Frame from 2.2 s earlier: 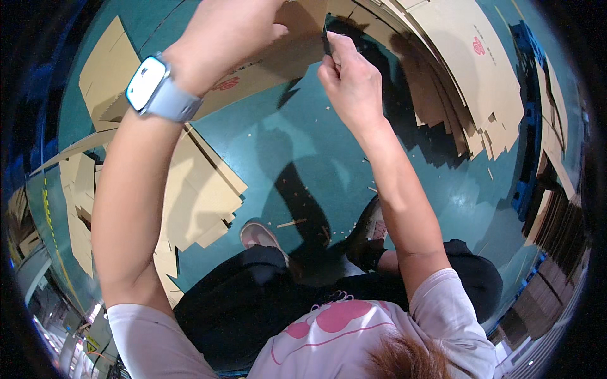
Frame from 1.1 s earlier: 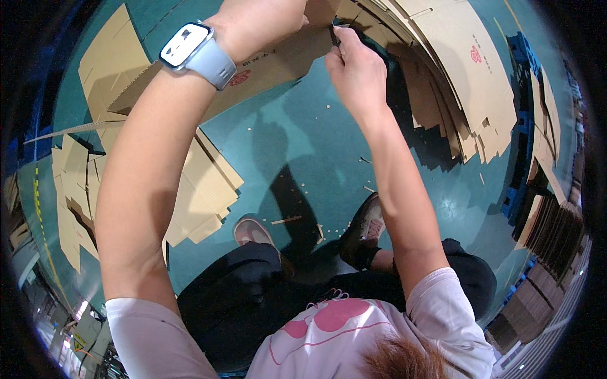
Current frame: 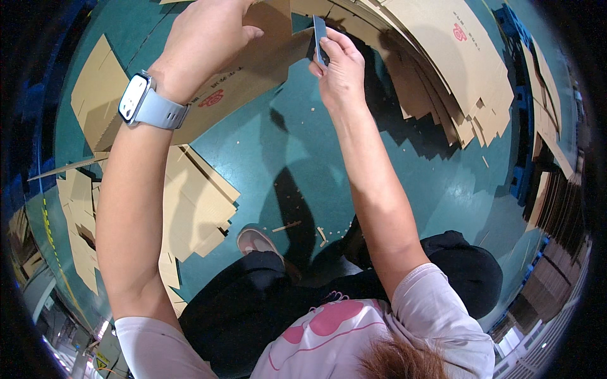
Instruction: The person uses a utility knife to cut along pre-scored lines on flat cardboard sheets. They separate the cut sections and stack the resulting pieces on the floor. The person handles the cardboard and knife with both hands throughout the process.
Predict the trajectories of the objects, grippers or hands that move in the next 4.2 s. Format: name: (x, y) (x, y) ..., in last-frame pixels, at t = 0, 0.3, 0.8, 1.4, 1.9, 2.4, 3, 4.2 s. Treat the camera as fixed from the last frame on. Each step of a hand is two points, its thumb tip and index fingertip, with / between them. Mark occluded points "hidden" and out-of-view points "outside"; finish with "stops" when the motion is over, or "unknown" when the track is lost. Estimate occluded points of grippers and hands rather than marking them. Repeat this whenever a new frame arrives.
small metal knife blade: (320, 40) (320, 37) (314, 45) (315, 42) (316, 47) (307, 44) stops
trimmed cardboard sheet with red logo: (228, 83) (225, 85) (225, 85) (223, 89) (223, 91) (222, 92) (223, 95) (226, 95)
left hand: (258, 28)/(246, 9) (257, 27)/(246, 7) (255, 26)/(244, 3) (257, 32)/(243, 7) (259, 34)/(247, 10) (256, 34)/(242, 10) (258, 33)/(243, 26) (259, 38)/(244, 18)
right hand: (323, 38)/(319, 30) (321, 37)/(318, 29) (316, 42)/(314, 35) (318, 41)/(315, 32) (316, 49)/(316, 38) (308, 44)/(306, 32) (308, 50)/(316, 35) (308, 47)/(318, 33)

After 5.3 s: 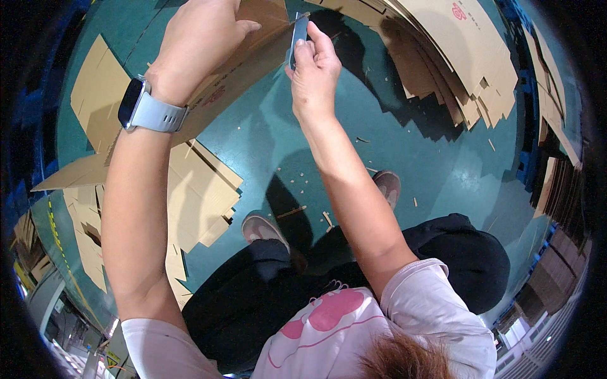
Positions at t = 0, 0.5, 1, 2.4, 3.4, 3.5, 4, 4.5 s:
small metal knife blade: (298, 38) (297, 25) (296, 33) (294, 27) (296, 46) (297, 47) (305, 56) (282, 8)
trimmed cardboard sheet with red logo: (223, 83) (222, 80) (219, 79) (215, 77) (210, 72) (210, 72) (209, 71) (205, 68)
left hand: (253, 21)/(237, 3) (249, 19)/(235, 2) (249, 16)/(237, 0) (245, 15)/outside (243, 17)/(235, 2) (242, 17)/(235, 2) (236, 13)/outside (237, 8)/outside
right hand: (299, 41)/(306, 25) (296, 26)/(300, 13) (297, 34)/(300, 19) (296, 28)/(298, 16) (300, 47)/(300, 31) (298, 47)/(298, 31) (309, 61)/(313, 45) (293, 33)/(290, 12)

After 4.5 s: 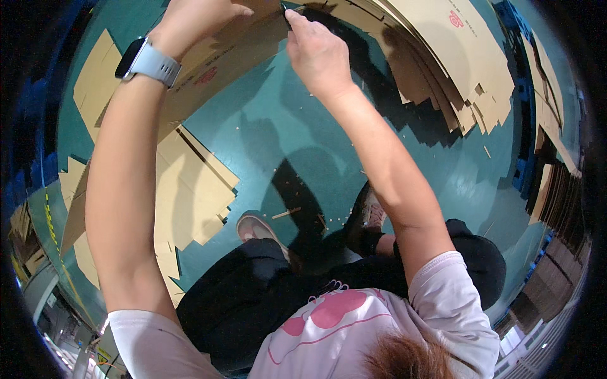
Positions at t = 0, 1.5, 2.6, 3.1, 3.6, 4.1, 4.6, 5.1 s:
trimmed cardboard sheet with red logo: (209, 66) outside (149, 139) (168, 104) (217, 68) (162, 54) stops
plain slotted cardboard sheet: (190, 188) (190, 188) (190, 188) (190, 188) (190, 188) (190, 188) (110, 239) (133, 208)
right hand: (294, 36)/(292, 16) outside (215, 133)/(225, 125) (235, 106)/(251, 96) (305, 50)/(314, 49) (271, 46)/(278, 37) (151, 151)/(151, 125) (186, 129)/(183, 113)

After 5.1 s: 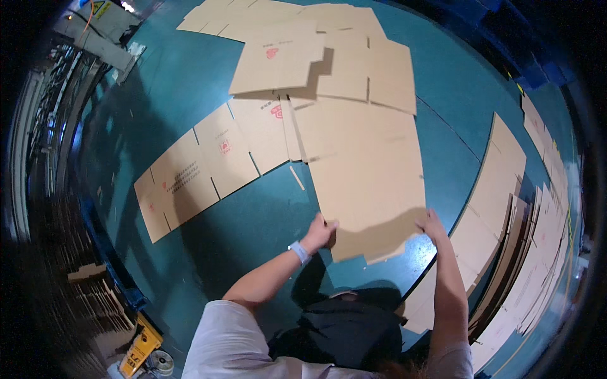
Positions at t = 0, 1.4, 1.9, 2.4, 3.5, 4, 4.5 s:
plain slotted cardboard sheet: (365, 175) (356, 166) (361, 184) (296, 154) stops
creased cardboard sheet with red logo: (318, 62) hidden hidden outside (367, 158) (373, 154) (362, 150)
printed cardboard box blank: (211, 161) (211, 161) (211, 161) (211, 161) (206, 175) (186, 150) (122, 181)
right hand: (416, 221)/(423, 211) (398, 263)/(405, 259) (394, 259)/(401, 252) (406, 211)/(400, 208) (379, 232)/(377, 230) (399, 243)/(396, 235) (389, 239)/(398, 220)

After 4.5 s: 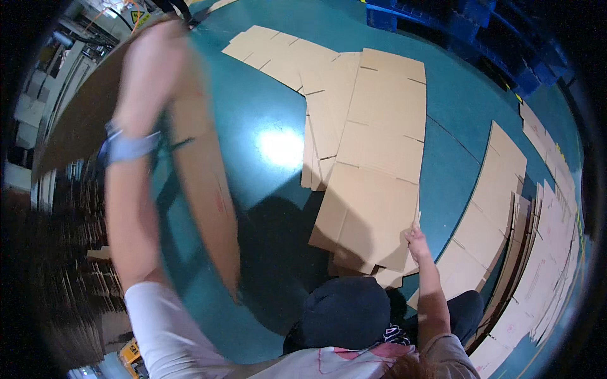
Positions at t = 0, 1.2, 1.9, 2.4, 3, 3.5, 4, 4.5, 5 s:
printed cardboard box blank: (190, 142) (376, 170) (400, 164) (393, 161) (393, 141) (406, 122) stops
long printed cardboard sheet: (280, 57) (280, 57) (280, 57) (280, 57) (301, 54) (328, 42) (352, 170) (418, 59) (481, 117)
left hand: (180, 44)/(178, 37) (329, 184)/(328, 193) (384, 184)/(372, 163) (333, 153)/(333, 151) (321, 87)/(320, 86) (346, 101)/(349, 87) (458, 223)/(459, 216) (165, 16)/(191, 7) (352, 126)/(353, 108)
right hand: (402, 234)/(410, 219) (427, 185)/(430, 182) (437, 225)/(439, 230) (428, 235)/(433, 234) (426, 248)/(427, 250) (408, 219)/(428, 203) (412, 218)/(414, 204) (499, 106)/(487, 98) unknown

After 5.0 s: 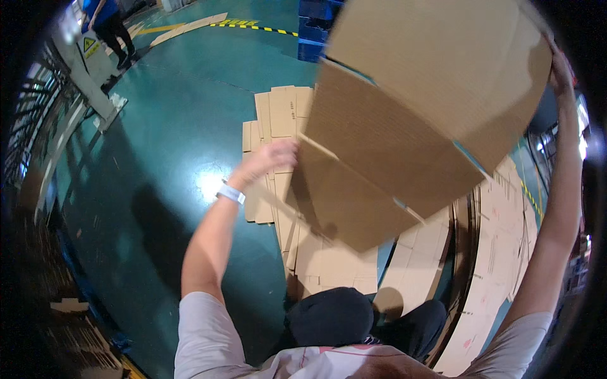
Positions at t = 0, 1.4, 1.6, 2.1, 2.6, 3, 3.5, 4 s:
long printed cardboard sheet: (408, 133) (392, 178) (374, 182) (356, 193) hidden hidden hidden hidden
cardboard blank with text and red logos: hidden (310, 187) (313, 192) (314, 193) (370, 189) (376, 186) (380, 185) (384, 190)
plain tan cardboard blank: hidden hidden hidden hidden (302, 194) (313, 195) (317, 192) (270, 138)
left hand: (294, 158)/(293, 142) (348, 218)/(339, 205) (294, 233)/(280, 224) (281, 232)/(277, 234) (387, 200)/(380, 189) (288, 220)/(278, 216) (290, 196)/(284, 191) (192, 139)/(199, 123)
right hand: (535, 36)/(524, 34) (436, 191)/(438, 186) (403, 195)/(410, 184) (380, 191)/(386, 184) (394, 183)/(397, 183) (395, 200)/(407, 184) (398, 199)/(409, 183) (406, 197)/(413, 185)

